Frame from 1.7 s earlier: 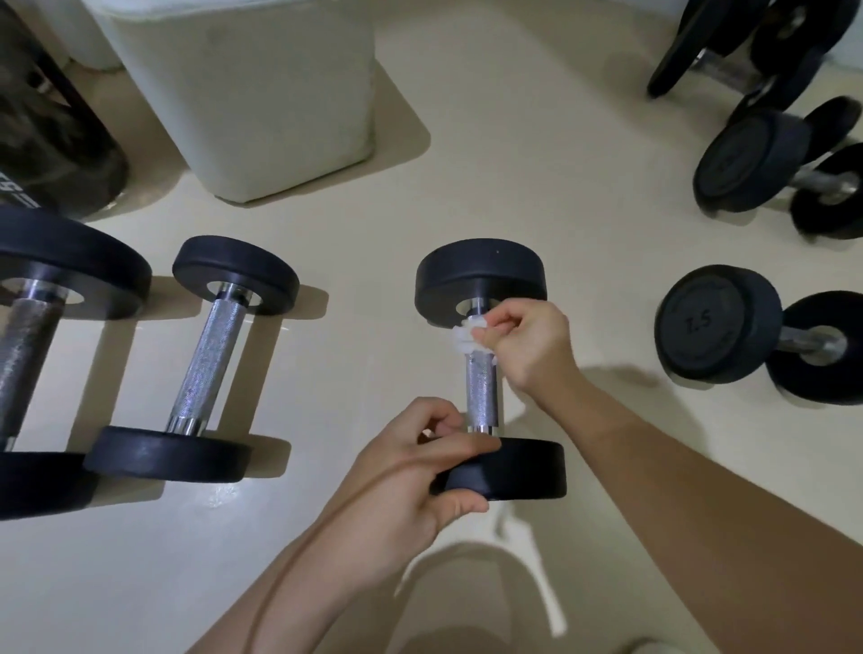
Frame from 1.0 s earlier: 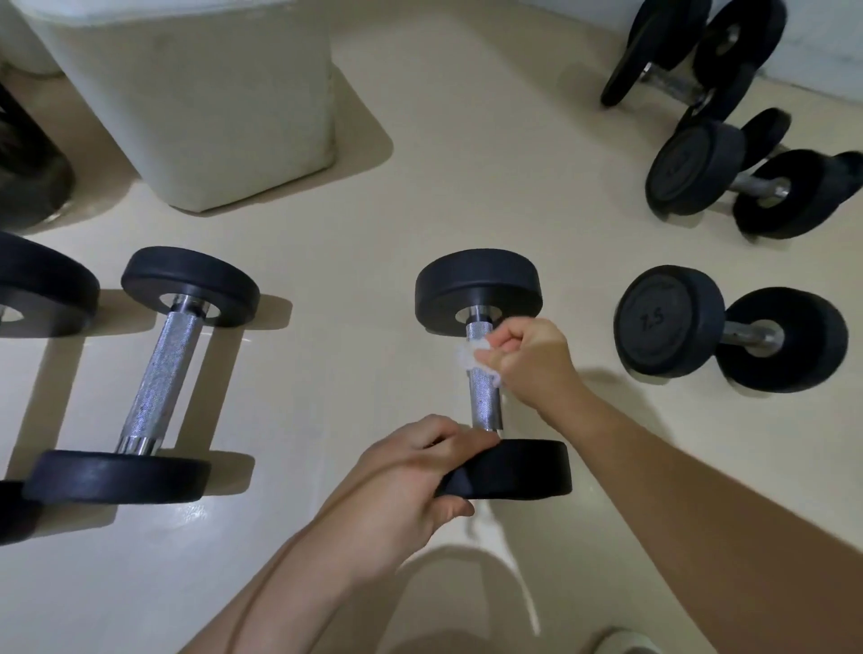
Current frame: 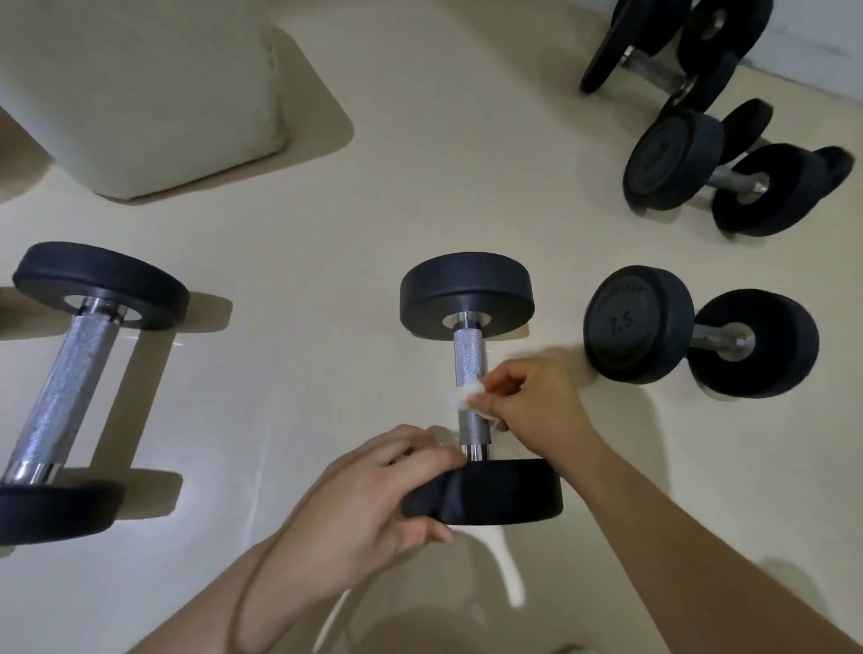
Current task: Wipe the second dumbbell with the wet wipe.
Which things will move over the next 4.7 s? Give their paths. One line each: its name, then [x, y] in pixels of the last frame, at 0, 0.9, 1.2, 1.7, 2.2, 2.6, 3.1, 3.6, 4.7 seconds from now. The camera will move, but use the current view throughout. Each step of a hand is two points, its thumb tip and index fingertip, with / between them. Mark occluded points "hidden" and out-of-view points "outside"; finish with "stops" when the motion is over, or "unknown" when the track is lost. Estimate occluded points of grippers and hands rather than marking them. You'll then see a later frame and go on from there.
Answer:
white wet wipe: [468, 396] [521, 394] [529, 350] [544, 349] [560, 397] [567, 370] [579, 420] [568, 352] [607, 429]
medium black dumbbell: [472, 390] [534, 393] [550, 393] [576, 390] [591, 391] [621, 399] [613, 395] [613, 396] [580, 388]
left hand: [460, 536]/[468, 456] [506, 493]/[605, 464] [544, 520]/[593, 481] [596, 510]/[626, 475] [622, 517]/[635, 473] [674, 511]/[675, 491] [631, 519]/[647, 485] [625, 483]/[645, 462] [589, 433]/[591, 424]
right hand: [462, 398]/[475, 390] [515, 387]/[537, 391] [533, 349]/[546, 357] [551, 359]/[554, 364] [557, 384]/[555, 393] [577, 358]/[581, 373] [580, 401]/[581, 416] [580, 340]/[593, 355] [610, 395]/[604, 383]

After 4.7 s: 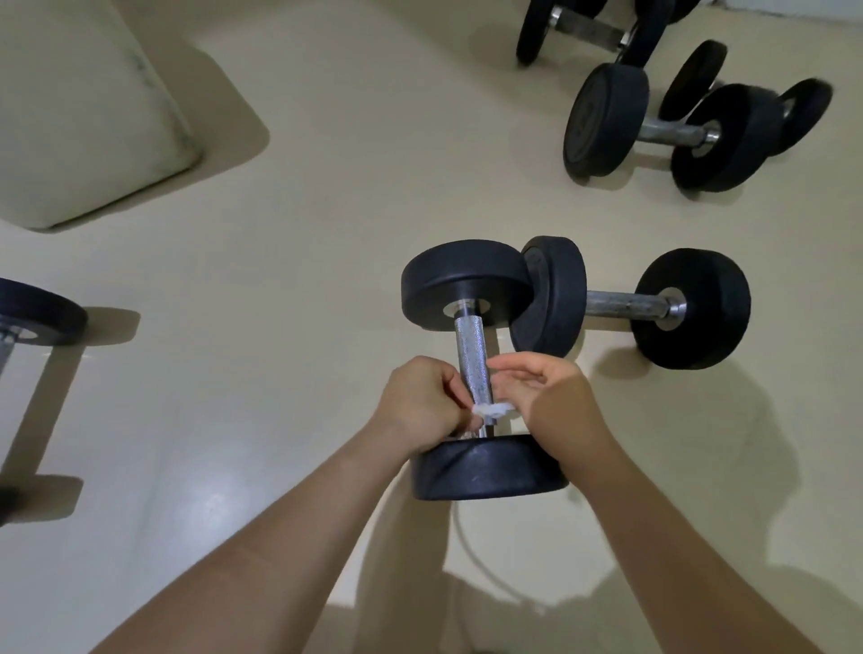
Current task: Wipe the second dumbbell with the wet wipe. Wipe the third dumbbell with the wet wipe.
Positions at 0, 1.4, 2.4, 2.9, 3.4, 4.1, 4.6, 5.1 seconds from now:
white wet wipe: [491, 411] [240, 252] outside outside outside outside outside outside
left hand: [476, 416]/[468, 407] [181, 190]/[215, 266] outside outside outside outside outside outside
right hand: [498, 375]/[486, 363] [228, 231]/[222, 246] outside outside outside outside outside outside

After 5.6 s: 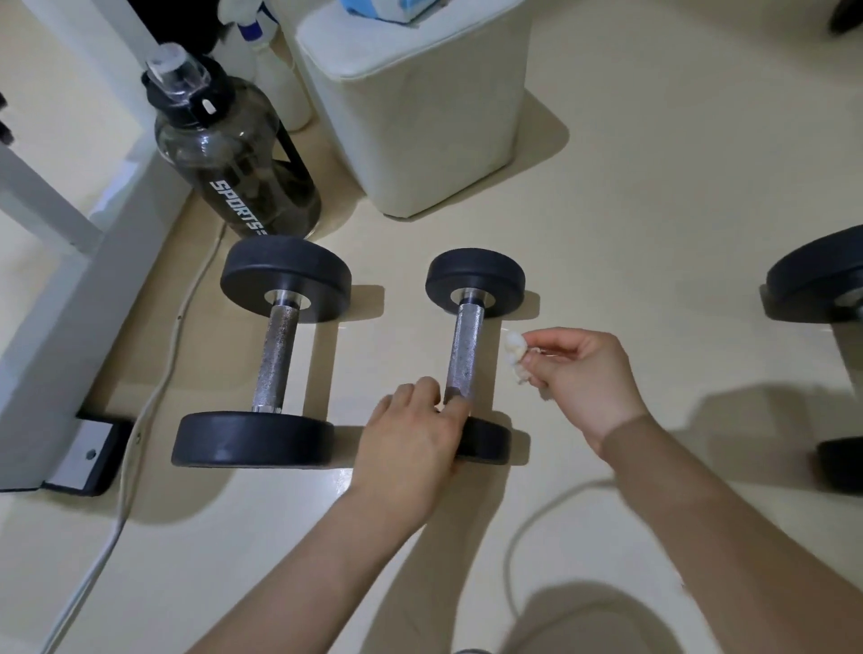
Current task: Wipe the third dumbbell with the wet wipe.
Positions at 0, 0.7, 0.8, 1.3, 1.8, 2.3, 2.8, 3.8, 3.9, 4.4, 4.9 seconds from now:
white wet wipe: [516, 353] [510, 354] [505, 354] [530, 423] [529, 379] [557, 431] [563, 363] [612, 384] [609, 407] [597, 352] [616, 405]
small black dumbbell: [464, 353] [516, 407] [516, 407] [519, 403] [534, 408] [549, 400] [575, 395] [605, 391] [603, 388] [600, 388] [622, 390]
left hand: [449, 459]/[460, 419] [526, 558]/[526, 513] [525, 553]/[525, 513] [574, 543]/[554, 497] [580, 524]/[592, 480] [571, 520]/[580, 482] [593, 524]/[607, 464] [578, 490]/[647, 436] [575, 488]/[646, 427] [593, 504]/[596, 465] [617, 501]/[628, 463]
right hand: [520, 351]/[513, 344] [517, 346]/[506, 342] [516, 349]/[504, 351] [541, 416]/[535, 425] [535, 376]/[524, 388] [569, 421]/[558, 431] [582, 368]/[577, 379] [625, 382]/[617, 392] [621, 400]/[612, 409] [608, 352]/[604, 365] [633, 386]/[629, 402]

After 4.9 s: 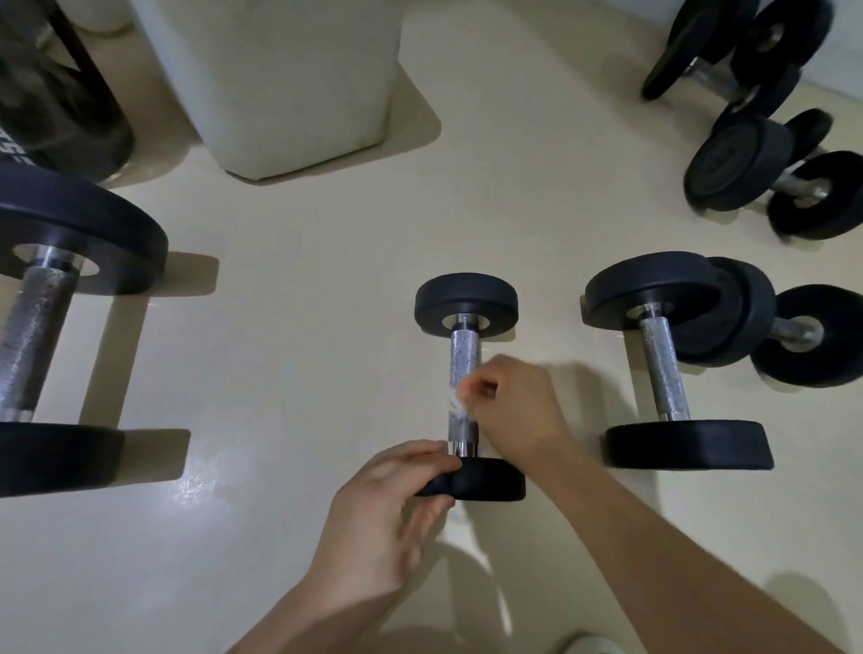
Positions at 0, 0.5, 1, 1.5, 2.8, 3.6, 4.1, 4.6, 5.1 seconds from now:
white wet wipe: [458, 401] [471, 375] [502, 361] [511, 390] [507, 415] [517, 428] [548, 457] [553, 454] [537, 462]
small black dumbbell: [464, 387] [479, 388] [504, 389] [504, 409] [502, 428] [532, 444] [550, 456] [548, 464] [541, 472]
left hand: [449, 498]/[462, 459] [491, 506]/[495, 457] [548, 522]/[525, 465] [490, 532]/[499, 520] [479, 532]/[507, 470] [527, 561]/[520, 530] [553, 575]/[572, 552] [502, 582]/[535, 570] [489, 629]/[521, 601]
right hand: [475, 382]/[470, 398] [487, 370]/[482, 390] [509, 354]/[504, 354] [516, 384]/[510, 395] [511, 415]/[504, 421] [536, 419]/[527, 430] [549, 444]/[550, 446] [564, 449]/[565, 465] [542, 464]/[547, 472]

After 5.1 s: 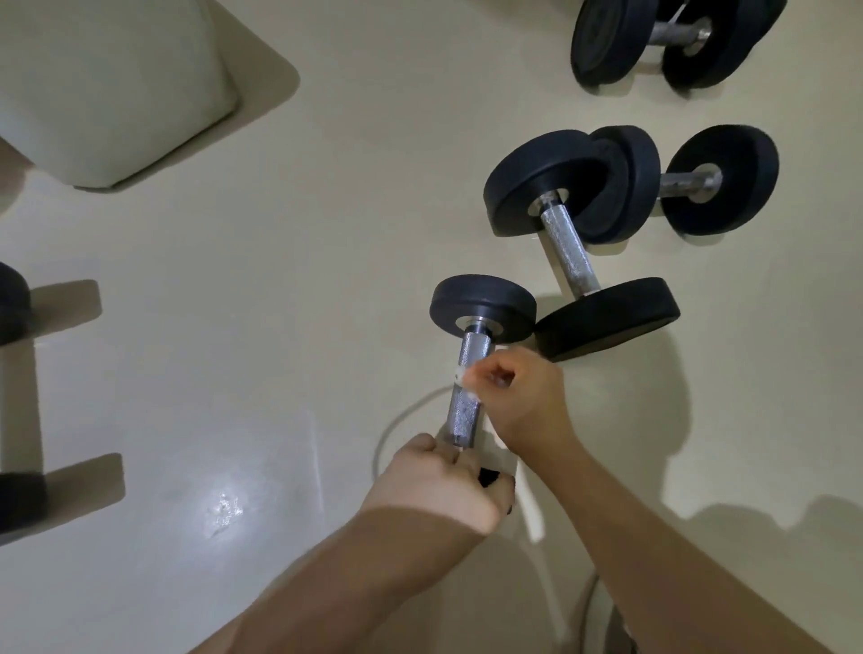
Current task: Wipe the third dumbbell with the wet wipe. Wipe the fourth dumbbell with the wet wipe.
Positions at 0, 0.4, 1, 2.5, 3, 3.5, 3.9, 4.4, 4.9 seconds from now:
white wet wipe: [461, 378] [467, 424] [477, 415] [480, 464] [392, 348] [237, 181] [162, 198] outside outside
small black dumbbell: [468, 386] [477, 404] [484, 408] [484, 408] [429, 340] stops
left hand: [448, 536]/[469, 503] [507, 547]/[524, 510] [499, 546]/[518, 498] [497, 540]/[512, 501] [347, 348]/[363, 355] [161, 36]/[153, 149] [64, 57]/outside outside outside
right hand: [466, 378]/[471, 384] [472, 412]/[473, 418] [493, 417]/[488, 425] [478, 452]/[470, 454] [397, 288]/[412, 346] [209, 178]/[143, 102] [99, 161]/[145, 155] outside outside

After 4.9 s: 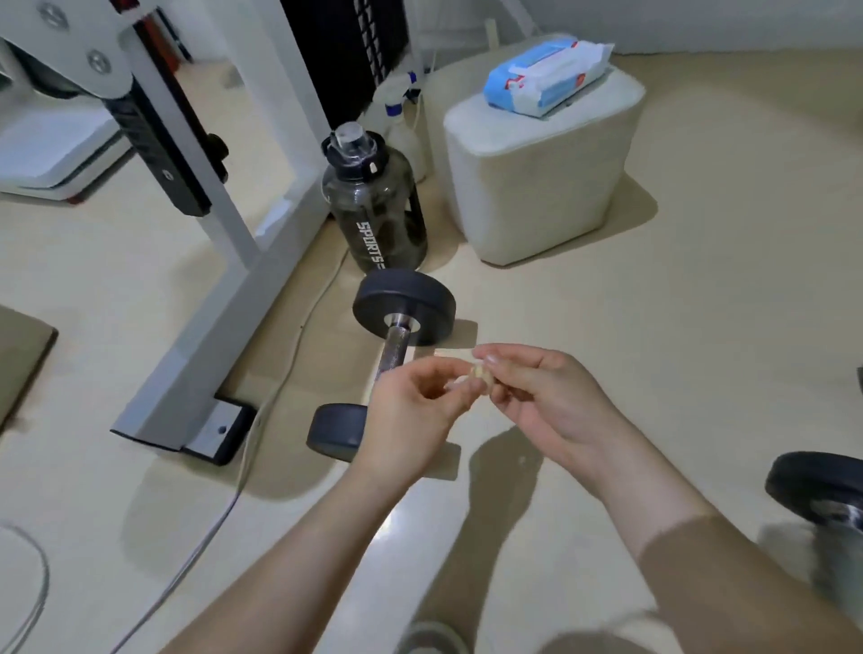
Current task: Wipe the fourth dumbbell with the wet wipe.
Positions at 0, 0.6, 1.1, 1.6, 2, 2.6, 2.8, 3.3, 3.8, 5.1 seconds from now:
white wet wipe: [481, 375] [458, 374] [530, 379] [440, 360] [442, 393] [449, 350] [459, 401] [454, 397] [453, 386] [490, 375]
large black dumbbell: [391, 361] [391, 365] [429, 378] [432, 387] [433, 381] [447, 378] [448, 373] [433, 380] [455, 384] [490, 364]
left hand: [479, 376]/[475, 371] [378, 473]/[391, 430] [470, 497]/[470, 462] [494, 476]/[496, 419] [495, 469]/[500, 418] [512, 466]/[507, 412] [515, 467]/[514, 415] [395, 509]/[429, 422] [507, 471]/[486, 428] [569, 442]/[550, 393]
right hand: [477, 366]/[464, 355] [462, 363]/[460, 362] [527, 365]/[516, 358] [434, 347]/[422, 352] [448, 404]/[442, 401] [447, 360]/[443, 351] [461, 407]/[457, 403] [447, 403]/[439, 397] [459, 373]/[441, 377] [491, 361]/[484, 365]

